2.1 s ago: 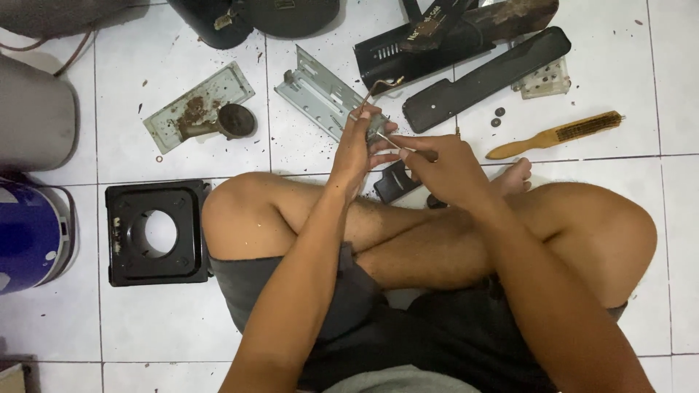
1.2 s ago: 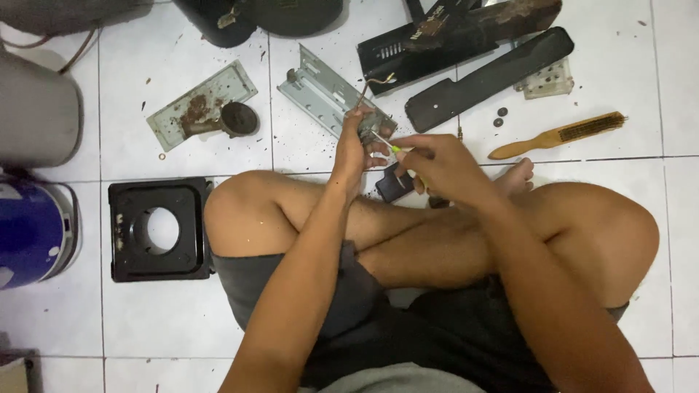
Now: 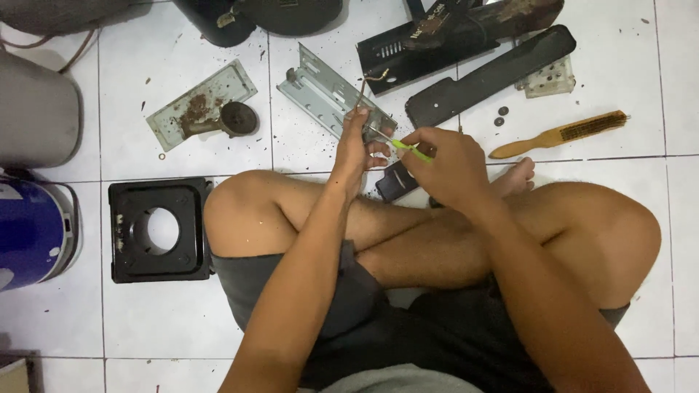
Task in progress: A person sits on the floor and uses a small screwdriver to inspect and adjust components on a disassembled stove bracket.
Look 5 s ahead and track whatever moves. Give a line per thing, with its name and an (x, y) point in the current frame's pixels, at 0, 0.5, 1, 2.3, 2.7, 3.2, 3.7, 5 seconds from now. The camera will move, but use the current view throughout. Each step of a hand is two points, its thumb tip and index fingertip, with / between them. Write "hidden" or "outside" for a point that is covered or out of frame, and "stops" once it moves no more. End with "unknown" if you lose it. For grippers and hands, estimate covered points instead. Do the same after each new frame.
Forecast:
metal gas valve with copper tube: (370, 126) (370, 125) (371, 125) (372, 128) (370, 125) (371, 126) (372, 127) (383, 135)
left hand: (362, 110)/(369, 111) (362, 111)/(368, 112) (362, 110)/(368, 113) (365, 111)/(369, 115) (363, 110)/(368, 112) (365, 111)/(368, 114) (366, 112)/(370, 114) (381, 115)/(384, 116)
right hand: (408, 152)/(405, 145) (415, 139)/(419, 164) (415, 137)/(418, 168) (404, 160)/(424, 149) (407, 146)/(424, 157) (415, 142)/(427, 161) (414, 139)/(425, 162) (407, 152)/(407, 148)

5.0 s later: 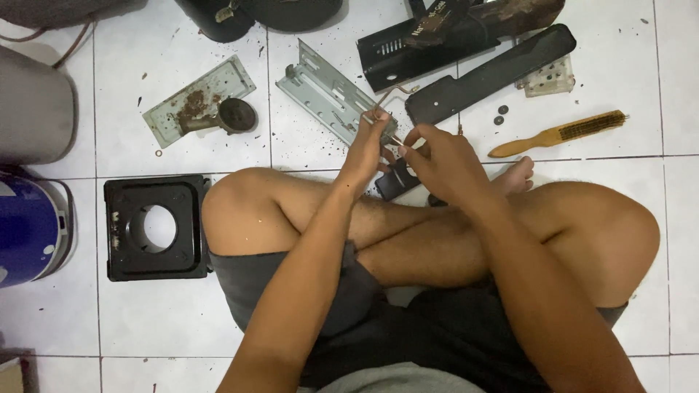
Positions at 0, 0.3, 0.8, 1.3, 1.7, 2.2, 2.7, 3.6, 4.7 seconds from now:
green-handled screwdriver: (404, 146) hidden hidden hidden (624, 107) (615, 113) (606, 119) (447, 150) (422, 136)
metal gas valve with copper tube: (384, 133) (392, 137) (389, 136) (392, 132) (399, 131) (402, 127) (410, 124) (382, 131) (375, 126)
left hand: (383, 113)/(386, 115) (394, 117)/(394, 122) (387, 114)/(389, 119) (388, 116)/(394, 117) (397, 117)/(405, 119) (401, 112)/(408, 116) (404, 100)/(415, 111) (363, 110)/(386, 127) (358, 98)/(371, 117)
right hand: (409, 151)/(408, 147) (406, 144)/(404, 138) (406, 142)/(399, 140) (559, 39)/(562, 30) (599, 73)/(594, 74) (585, 63)/(585, 63) (595, 49)/(586, 66) (436, 131)/(426, 133) (415, 142)/(402, 128)

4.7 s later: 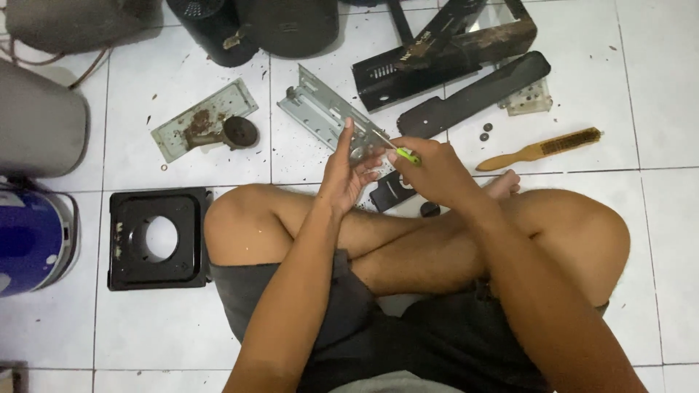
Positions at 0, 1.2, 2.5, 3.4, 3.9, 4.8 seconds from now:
green-handled screwdriver: (406, 154) (386, 170) (394, 169) (402, 183) (395, 169) (394, 162)
left hand: (347, 120)/(361, 137) (348, 123)/(363, 141) (362, 128)/(368, 146) (353, 124)/(367, 142) (362, 128)/(371, 143) (344, 122)/(365, 139)
right hand: (400, 159)/(388, 146) (390, 173)/(374, 156) (398, 171)/(383, 153) (394, 164)/(382, 144) (398, 167)/(384, 150) (399, 164)/(393, 161)

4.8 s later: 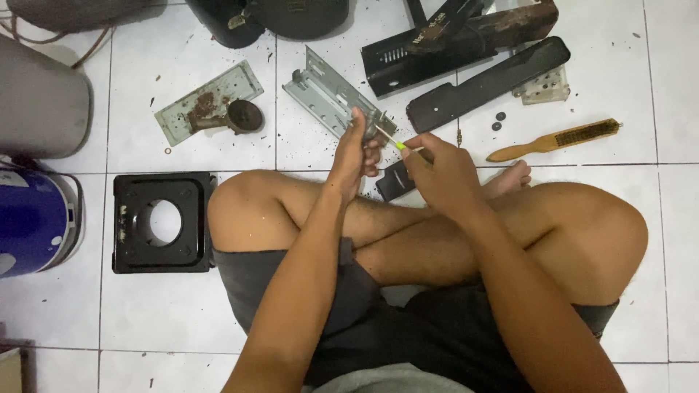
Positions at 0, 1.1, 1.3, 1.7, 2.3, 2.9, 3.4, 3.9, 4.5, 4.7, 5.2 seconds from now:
left hand: (354, 107)/(376, 125) (362, 108)/(371, 121) (362, 107)/(372, 121) (362, 106)/(371, 122) (366, 105)/(371, 126) (364, 105)/(371, 131) (365, 105)/(374, 129) (364, 109)/(372, 129) (368, 110)/(376, 132) (368, 109)/(376, 130) (374, 112)/(378, 134)
right hand: (411, 152)/(405, 149) (402, 153)/(416, 146) (416, 143)/(421, 169) (408, 149)/(420, 157) (416, 147)/(423, 166) (415, 145)/(414, 174) (419, 144)/(419, 168) (420, 142)/(420, 168) (419, 144)/(419, 181) (403, 159)/(425, 153) (404, 161)/(418, 157)

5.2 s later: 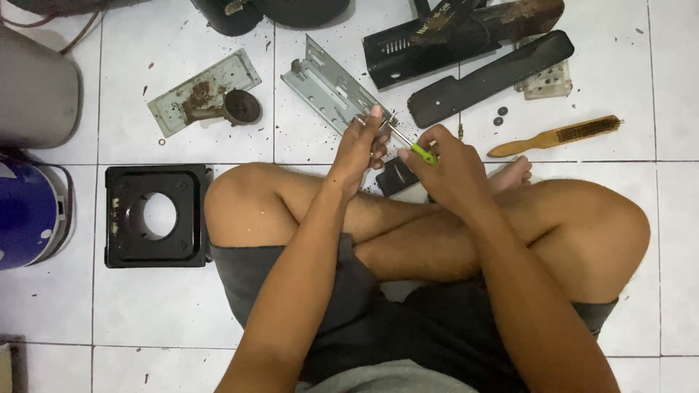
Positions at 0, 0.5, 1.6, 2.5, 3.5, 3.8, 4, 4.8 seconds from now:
green-handled screwdriver: (421, 152) (423, 152) (421, 146) hidden (592, 123) (606, 129) (596, 130) (539, 152)
metal gas valve with copper tube: (382, 124) (392, 141) (392, 142) (392, 154) (407, 160) (416, 157) (425, 146) (400, 128)
left hand: (378, 104)/(381, 127) (395, 118)/(399, 133) (393, 117)/(400, 132) (402, 135)/(403, 151) (418, 138)/(422, 170) (430, 134)/(429, 166) (429, 122)/(433, 155) (395, 103)/(419, 119)
right hand: (408, 156)/(422, 151) (410, 140)/(407, 136) (410, 138)/(409, 136) (407, 145)/(403, 148) (542, 61)/(542, 56) (586, 70)/(590, 76) (579, 71)/(584, 77) (569, 48)/(571, 50)

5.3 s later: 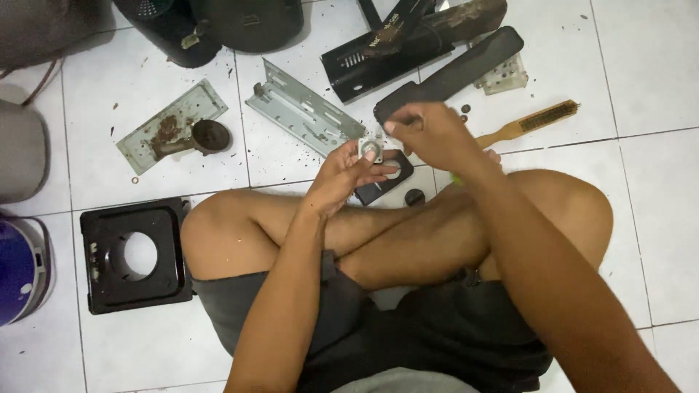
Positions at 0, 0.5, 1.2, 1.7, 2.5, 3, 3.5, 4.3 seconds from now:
green-handled screwdriver: (453, 175) (447, 170) (426, 167) stops
metal gas valve with copper tube: (367, 154) (337, 149) (352, 135) (354, 138) (354, 141) (350, 135) (348, 143) (347, 142)
small square metal valve cover: (370, 148) (389, 140) (360, 126) stops
left hand: (374, 154)/(379, 146) (343, 138)/(339, 134) (361, 138)/(353, 121) (365, 139)/(358, 126) (353, 137)/(362, 133) (361, 133)/(359, 113) (354, 139)/(356, 130) (365, 138)/(360, 134)
right hand: (393, 131)/(395, 128) (405, 133)/(400, 140) (385, 119)/(377, 127) (375, 143)/(372, 126) (379, 114)/(368, 127) (380, 125)/(374, 127) (384, 118)/(375, 120) (374, 124)/(369, 120)

